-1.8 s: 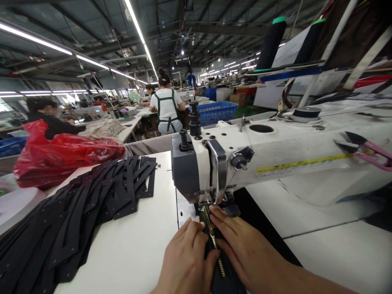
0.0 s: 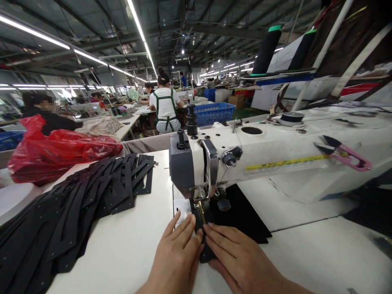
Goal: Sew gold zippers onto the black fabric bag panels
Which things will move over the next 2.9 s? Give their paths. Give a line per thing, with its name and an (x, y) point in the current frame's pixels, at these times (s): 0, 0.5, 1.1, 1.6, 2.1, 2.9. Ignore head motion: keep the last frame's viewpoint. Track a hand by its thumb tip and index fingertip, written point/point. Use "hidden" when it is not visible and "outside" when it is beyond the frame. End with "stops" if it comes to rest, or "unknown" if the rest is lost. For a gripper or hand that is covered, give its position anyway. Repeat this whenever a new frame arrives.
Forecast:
black fabric panel with framed gold zipper: (227, 216) (224, 210) (222, 202) (219, 200) stops
left hand: (200, 241)/(206, 234) (196, 228)/(202, 221) (195, 229)/(201, 221) (195, 223)/(200, 220) (196, 211)/(199, 217) (196, 210)/(197, 217)
right hand: (214, 253)/(201, 241) (210, 236)/(199, 227) (211, 226)/(200, 216) (211, 216)/(199, 212) (209, 207)/(196, 209) (209, 206)/(200, 211)

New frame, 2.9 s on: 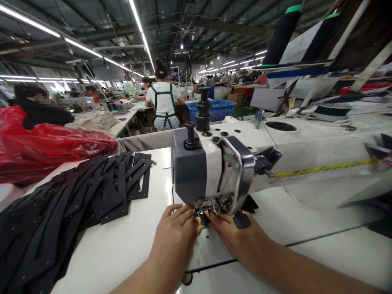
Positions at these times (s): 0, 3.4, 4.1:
black fabric panel with framed gold zipper: (225, 207) (253, 250) (253, 249)
left hand: (201, 222)/(202, 229) (187, 243)/(197, 227) (199, 234)/(204, 228)
right hand: (217, 217)/(206, 221) (244, 186)/(247, 188) (216, 225)/(201, 224)

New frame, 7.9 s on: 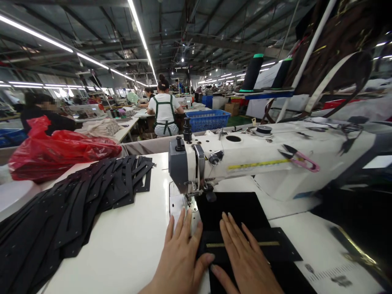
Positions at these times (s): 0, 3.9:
left hand: (204, 254)/(205, 224) (168, 276)/(178, 258)
right hand: (217, 262)/(220, 224) (271, 287)/(264, 293)

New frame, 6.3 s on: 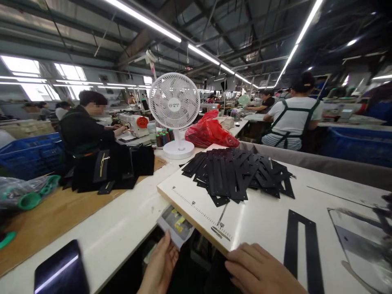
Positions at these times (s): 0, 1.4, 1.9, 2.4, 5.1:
right hand: (237, 270)/(226, 272) (155, 251)/(165, 225) (148, 262)/(157, 240) (156, 250)/(167, 227) unknown

